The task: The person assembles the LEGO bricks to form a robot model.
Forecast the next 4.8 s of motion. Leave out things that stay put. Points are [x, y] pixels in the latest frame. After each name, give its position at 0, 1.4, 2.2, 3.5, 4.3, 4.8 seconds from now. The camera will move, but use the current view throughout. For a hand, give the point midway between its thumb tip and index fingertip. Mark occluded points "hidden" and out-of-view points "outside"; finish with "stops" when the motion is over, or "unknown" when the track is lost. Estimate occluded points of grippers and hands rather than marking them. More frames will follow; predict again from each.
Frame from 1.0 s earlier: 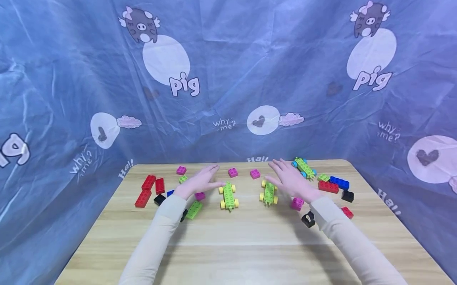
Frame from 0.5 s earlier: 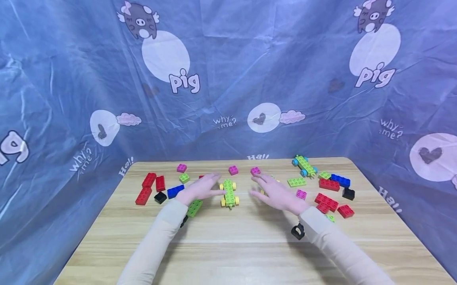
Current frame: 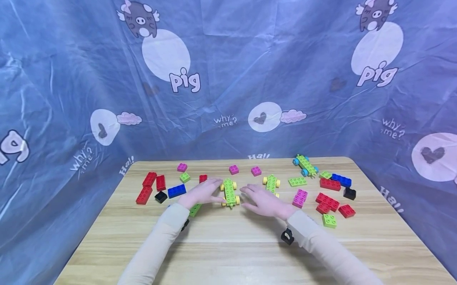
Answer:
green wheeled base with yellow wheels: [230, 193] [232, 196] [237, 202] [241, 206] stops
left hand: [228, 192] [231, 198] [236, 205] [239, 210] [238, 206] [234, 186]
right hand: [245, 198] [244, 207] [248, 212] [251, 208] stops

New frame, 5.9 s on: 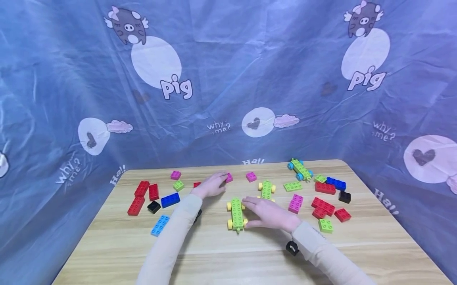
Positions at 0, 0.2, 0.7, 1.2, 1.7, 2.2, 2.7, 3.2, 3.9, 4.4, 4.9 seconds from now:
pink square brick: [228, 177] [226, 180] [222, 187] [221, 188] [222, 188] [223, 188] [222, 189] [223, 190] [224, 193] [227, 197] [230, 201]
left hand: [231, 183] [229, 185] [224, 192] [224, 190] [226, 190] [226, 190] [226, 191] [226, 192] [227, 195] [231, 200] [234, 203]

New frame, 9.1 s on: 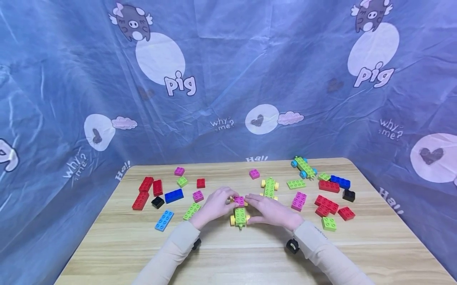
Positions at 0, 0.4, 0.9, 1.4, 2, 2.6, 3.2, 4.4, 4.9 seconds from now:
green rectangular plate: [191, 211] [191, 211] [191, 211] [191, 211] [191, 211] [191, 211] [191, 211] [199, 216] [201, 217]
left hand: [243, 203] [243, 203] [241, 202] [241, 202] [241, 202] [223, 206] [201, 213] [205, 218] [206, 221]

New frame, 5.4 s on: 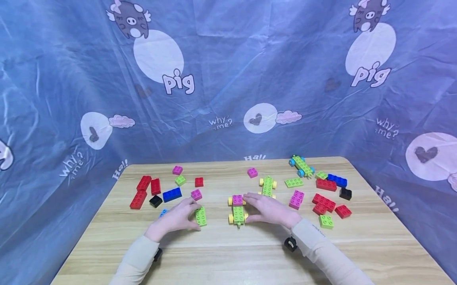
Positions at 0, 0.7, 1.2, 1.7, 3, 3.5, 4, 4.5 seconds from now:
green rectangular plate: [201, 216] [203, 216] [210, 209] [218, 205] [236, 198] stops
left hand: [204, 221] [206, 219] [213, 213] [222, 207] [240, 200] stops

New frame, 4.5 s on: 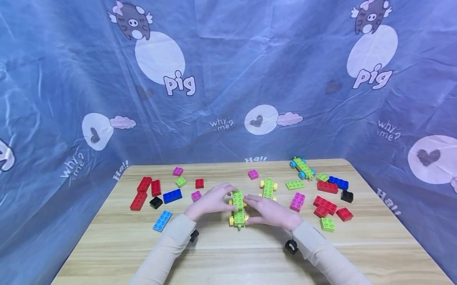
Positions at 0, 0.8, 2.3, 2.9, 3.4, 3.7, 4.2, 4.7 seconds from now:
left hand: [243, 201] [244, 202] [241, 201] [241, 201] [240, 201] [238, 200] [217, 183] [204, 182]

